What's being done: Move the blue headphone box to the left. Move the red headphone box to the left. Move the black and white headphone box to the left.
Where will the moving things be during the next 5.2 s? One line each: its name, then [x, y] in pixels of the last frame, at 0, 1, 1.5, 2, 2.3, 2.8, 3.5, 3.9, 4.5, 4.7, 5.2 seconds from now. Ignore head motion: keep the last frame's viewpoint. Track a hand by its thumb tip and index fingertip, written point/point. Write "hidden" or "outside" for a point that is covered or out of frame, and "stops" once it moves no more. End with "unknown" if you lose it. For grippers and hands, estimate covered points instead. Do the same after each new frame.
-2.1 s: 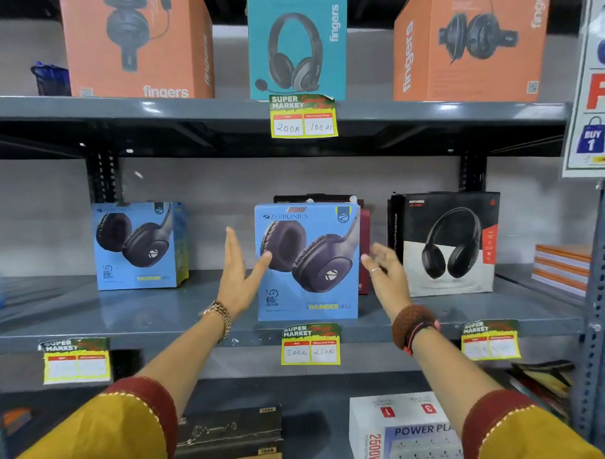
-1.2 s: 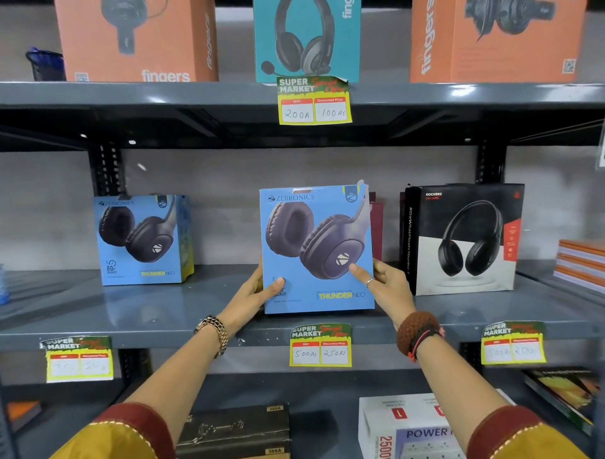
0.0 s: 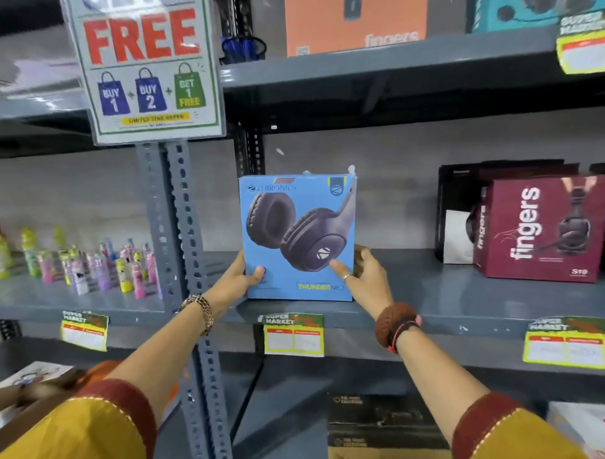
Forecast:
blue Zebronics headphone box: [298, 238] [277, 236] stops
red Fingers headphone box: [541, 228] [541, 228] [541, 228] [518, 228] [532, 222] [534, 213] [384, 239] [375, 240] stops
left hand: [264, 267]/[261, 243] [297, 287]/[288, 264] [477, 269]/[458, 255] [515, 254]/[491, 247] [519, 249]/[500, 230] [513, 253]/[497, 227] [359, 287]/[353, 260] [367, 288]/[368, 264] outside outside outside
right hand: [330, 261]/[343, 247] [523, 270]/[527, 250] outside outside/[599, 240] outside outside [452, 270]/[448, 252] [486, 266]/[484, 254] outside outside outside

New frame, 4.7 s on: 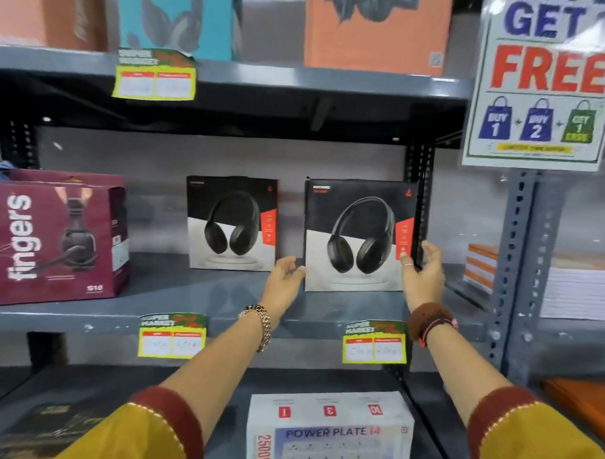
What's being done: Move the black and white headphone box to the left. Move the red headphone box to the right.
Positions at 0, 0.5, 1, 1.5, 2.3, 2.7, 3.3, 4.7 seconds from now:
red Fingers headphone box: [59, 239] [59, 239] [59, 239] [59, 239] [59, 239] [59, 239] [78, 239] [320, 249]
black and white Rockerz headphone box: [359, 235] [353, 238] [352, 228] [268, 224] [215, 235] [204, 234] stops
left hand: [303, 268]/[298, 258] [317, 264]/[306, 253] [311, 262]/[299, 241] [213, 264]/[211, 248] [155, 274]/[164, 264] [29, 278]/[34, 256] outside [259, 300]/[253, 262]
right hand: [404, 254]/[421, 244] [402, 259]/[398, 260] [406, 252]/[405, 252] [312, 248]/[316, 251] [251, 266]/[267, 259] [175, 254]/[173, 241] [99, 264]/[127, 251] [369, 289]/[390, 266]

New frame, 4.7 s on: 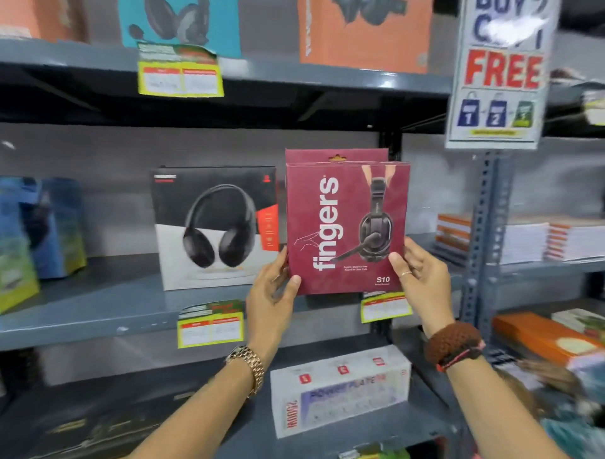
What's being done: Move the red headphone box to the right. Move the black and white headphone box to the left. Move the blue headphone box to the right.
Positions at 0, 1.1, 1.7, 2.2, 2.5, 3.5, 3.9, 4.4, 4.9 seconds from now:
red Fingers headphone box: [346, 227] [363, 227] [350, 227] [358, 225] stops
black and white Rockerz headphone box: [216, 228] [216, 228] [216, 228] [216, 228] [216, 228] [229, 228] stops
left hand: [303, 276]/[292, 244] [357, 234]/[340, 231] [340, 242]/[337, 233] [336, 251]/[317, 233] [240, 260]/[227, 234] [199, 274]/[175, 245] [195, 274]/[172, 245] [152, 278]/[132, 251] outside
right hand: [393, 255]/[403, 235] [422, 223]/[411, 224] [400, 232]/[400, 225] [408, 232]/[409, 227] [402, 236]/[410, 222] [279, 246]/[278, 248] [279, 248]/[277, 246] [288, 251]/[301, 238] [119, 257]/[125, 227]

